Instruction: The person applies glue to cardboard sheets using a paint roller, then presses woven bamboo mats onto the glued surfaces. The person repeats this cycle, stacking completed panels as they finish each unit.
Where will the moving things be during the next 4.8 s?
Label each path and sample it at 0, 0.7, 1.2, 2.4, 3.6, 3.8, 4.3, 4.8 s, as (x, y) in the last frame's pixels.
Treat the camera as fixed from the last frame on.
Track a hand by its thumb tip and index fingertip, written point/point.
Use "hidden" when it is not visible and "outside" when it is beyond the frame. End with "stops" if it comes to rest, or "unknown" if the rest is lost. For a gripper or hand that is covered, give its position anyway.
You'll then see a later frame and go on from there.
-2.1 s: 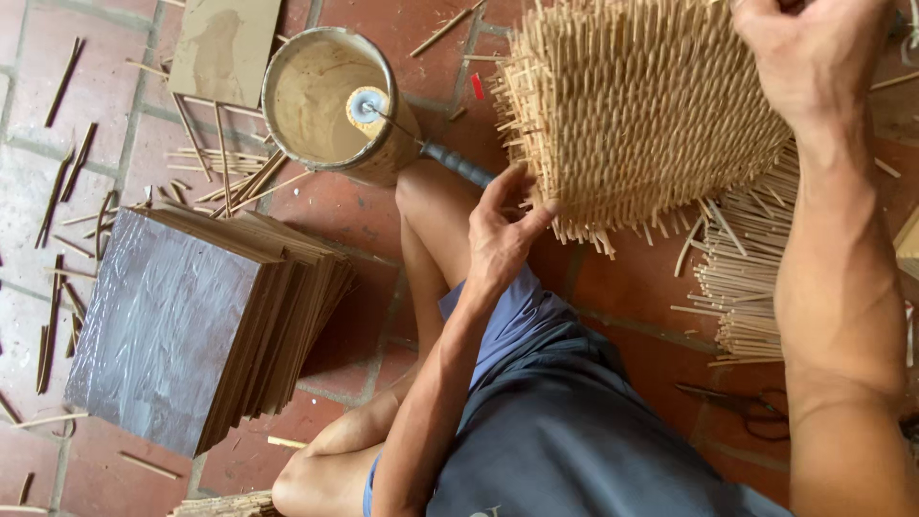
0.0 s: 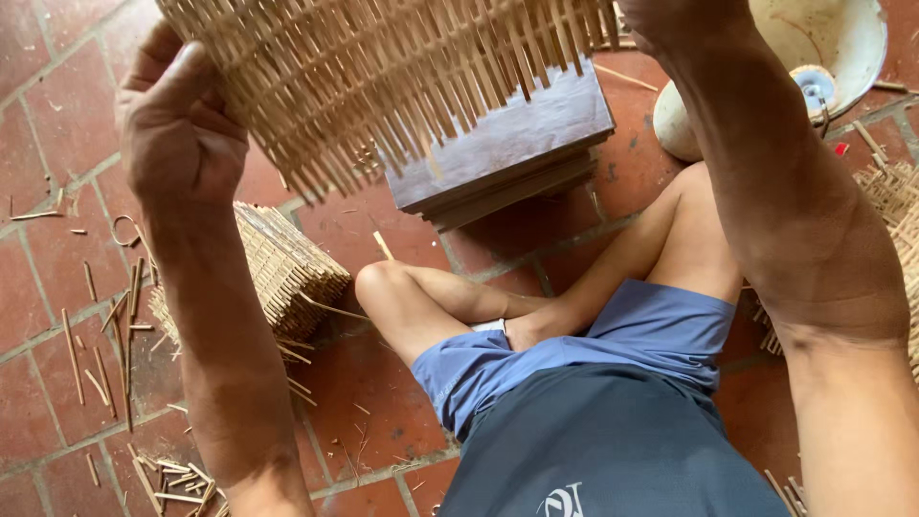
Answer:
woven bamboo mat: (395, 50) (476, 103) (476, 98) (502, 82) (475, 92) (469, 94) (500, 167) (519, 179)
left hand: (217, 60)/(210, 36) (371, 121)/(368, 115) (372, 122)/(371, 115) (389, 178)/(393, 164) (375, 146)/(377, 139) (366, 142)/(368, 145) (400, 244)/(395, 227) (429, 257)/(408, 229)
right hand: (576, 21)/outside (587, 57)/(586, 51) (602, 64)/(595, 67) (623, 46)/(629, 49) (612, 81)/(601, 66) (608, 74)/(601, 66) (632, 152)/(626, 148) (636, 192)/(638, 180)

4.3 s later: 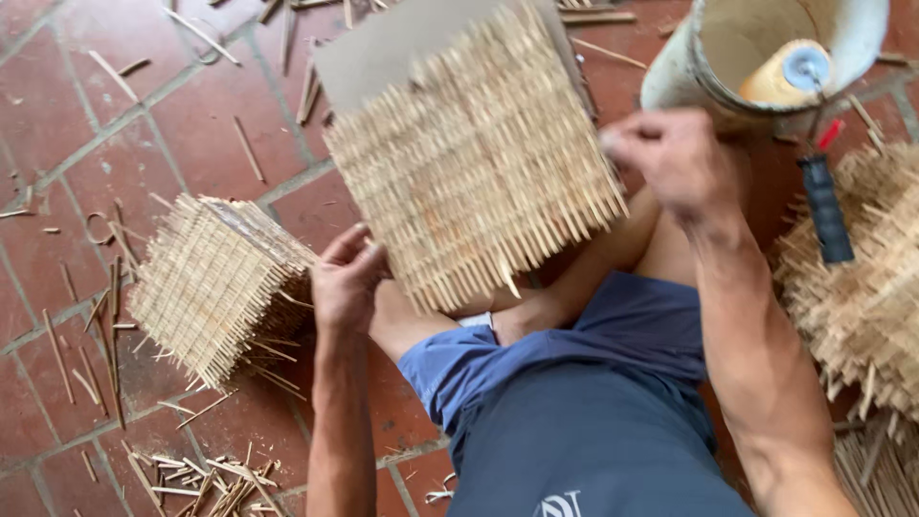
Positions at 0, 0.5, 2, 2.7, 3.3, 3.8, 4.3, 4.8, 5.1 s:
woven bamboo mat: (477, 161) (483, 168) (484, 177) (495, 160) (468, 164) (278, 171) (19, 287) (77, 286) (120, 288)
left hand: (378, 242)/(373, 224) (410, 253)/(387, 225) (414, 264)/(388, 238) (423, 244)/(396, 216) (395, 242)/(363, 208) (191, 222)/(153, 194) (24, 361)/outside (36, 333)/(29, 329) (121, 321)/(103, 311)
right hand: (612, 144)/(606, 139) (619, 182)/(621, 169) (609, 189)/(617, 184) (627, 170)/(637, 166) (641, 145)/(649, 148) (578, 24)/(592, 25) (232, 44)/(250, 53) (162, 137)/(178, 141) (180, 202)/(192, 203)

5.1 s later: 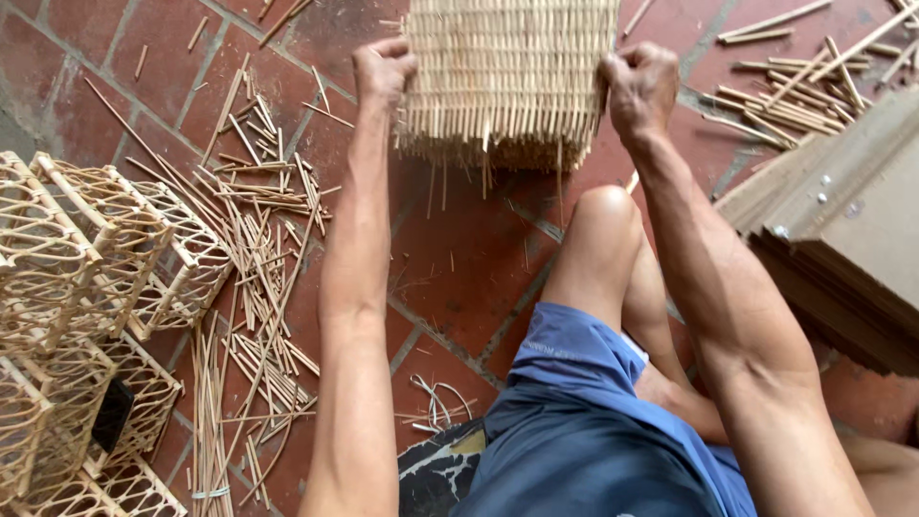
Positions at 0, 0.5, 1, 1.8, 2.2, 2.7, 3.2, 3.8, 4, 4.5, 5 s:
woven bamboo mat: (507, 60) (509, 74) (509, 62) (509, 55) (504, 61) (507, 62) (508, 83) (492, 89) stops
left hand: (424, 49)/(423, 22) (434, 65)/(438, 43) (431, 70)/(433, 51) (434, 42)/(438, 28) (537, 41)/outside (544, 54)/(480, 19) (541, 82)/(466, 20) (712, 341)/(686, 331) (695, 356)/(674, 350) (649, 346)/(645, 339) (726, 298)/(711, 237)
right hand: (600, 40)/(602, 51) (593, 66)/(594, 81) (585, 57)/(592, 70) (592, 47)/outside (564, 70)/(566, 43) (558, 69)/(560, 25) outside outside outside outside outside

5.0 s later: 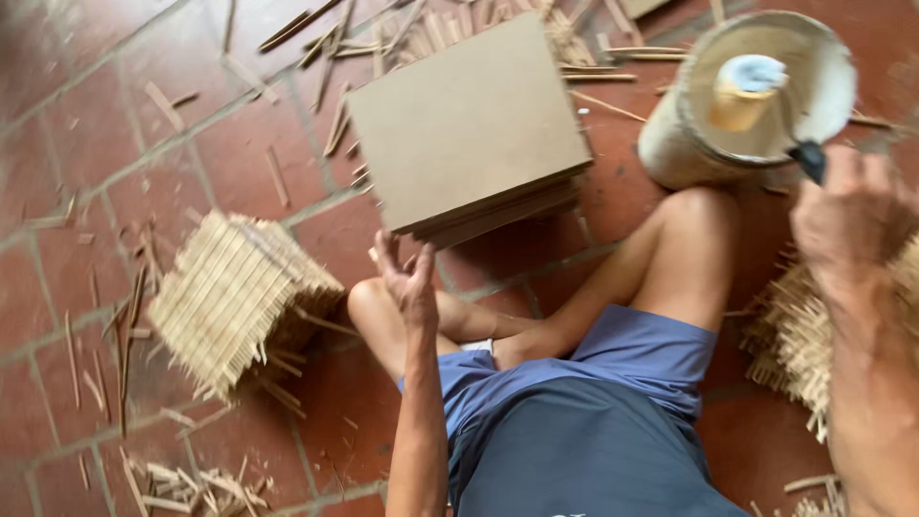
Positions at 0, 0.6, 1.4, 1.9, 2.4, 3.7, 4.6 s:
paint roller with black handle: (778, 122) (787, 141) (749, 7) (513, 55) (446, 74) (417, 36) (478, 10)
left hand: (426, 249)/(384, 232) (404, 227)/(386, 213) (414, 217)/(391, 203) (416, 206)/(391, 195) (417, 213)/(394, 197) stops
right hand: (819, 187)/(831, 184) (831, 183)/(821, 179) (801, 80)/(798, 75) (595, 57)/(583, 30) (528, 45)/(514, 26) (502, 0)/outside outside

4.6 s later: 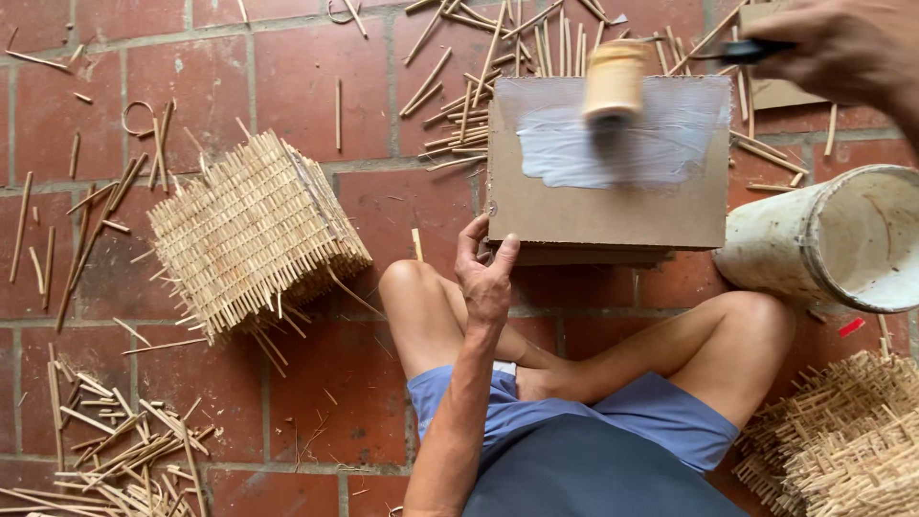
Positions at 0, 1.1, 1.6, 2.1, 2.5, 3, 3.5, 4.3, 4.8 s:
paint roller with black handle: (672, 65) (631, 113) (694, 142) (663, 153) (564, 190) (805, 189) (530, 208) (778, 288) (918, 334)
left hand: (513, 237)/(489, 216) (512, 235)/(490, 215) (511, 237)/(491, 220) (508, 242)/(488, 214) (491, 249)/(486, 226) (489, 249)/(484, 225) (465, 258)/(460, 241) (499, 283)/(504, 292) (498, 300)/(507, 296)
right hand: (739, 66)/(726, 58) (702, 118)/(693, 98) (778, 155)/(767, 131) (744, 165)/(735, 138) (641, 187)/(625, 163) (824, 215)/(830, 184) (603, 208)/(598, 186) unknown

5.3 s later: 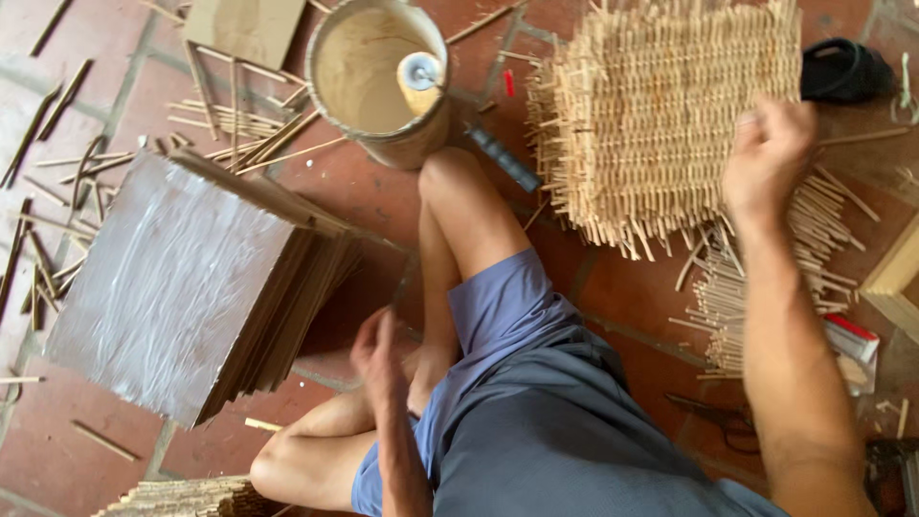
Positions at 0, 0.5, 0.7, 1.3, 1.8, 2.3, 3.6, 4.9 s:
woven bamboo mat: (686, 118) (670, 121) (663, 120) (698, 125) (704, 112) (458, 158) (197, 256) (223, 203)
left hand: (388, 322)/(389, 314) (580, 149)/(569, 115) (582, 154)/(570, 126) (586, 170)/(565, 136) (615, 175)/(618, 162) (377, 268)/(377, 251) (100, 358)/(86, 348) (116, 326)/(107, 326)
right hand: (749, 124)/(743, 110) (807, 111)/(801, 98) (746, 43)/(737, 61) (803, 19)/(811, 29) outside (583, 87)/(570, 67) (225, 153)/(220, 144) (216, 125)/(208, 117)

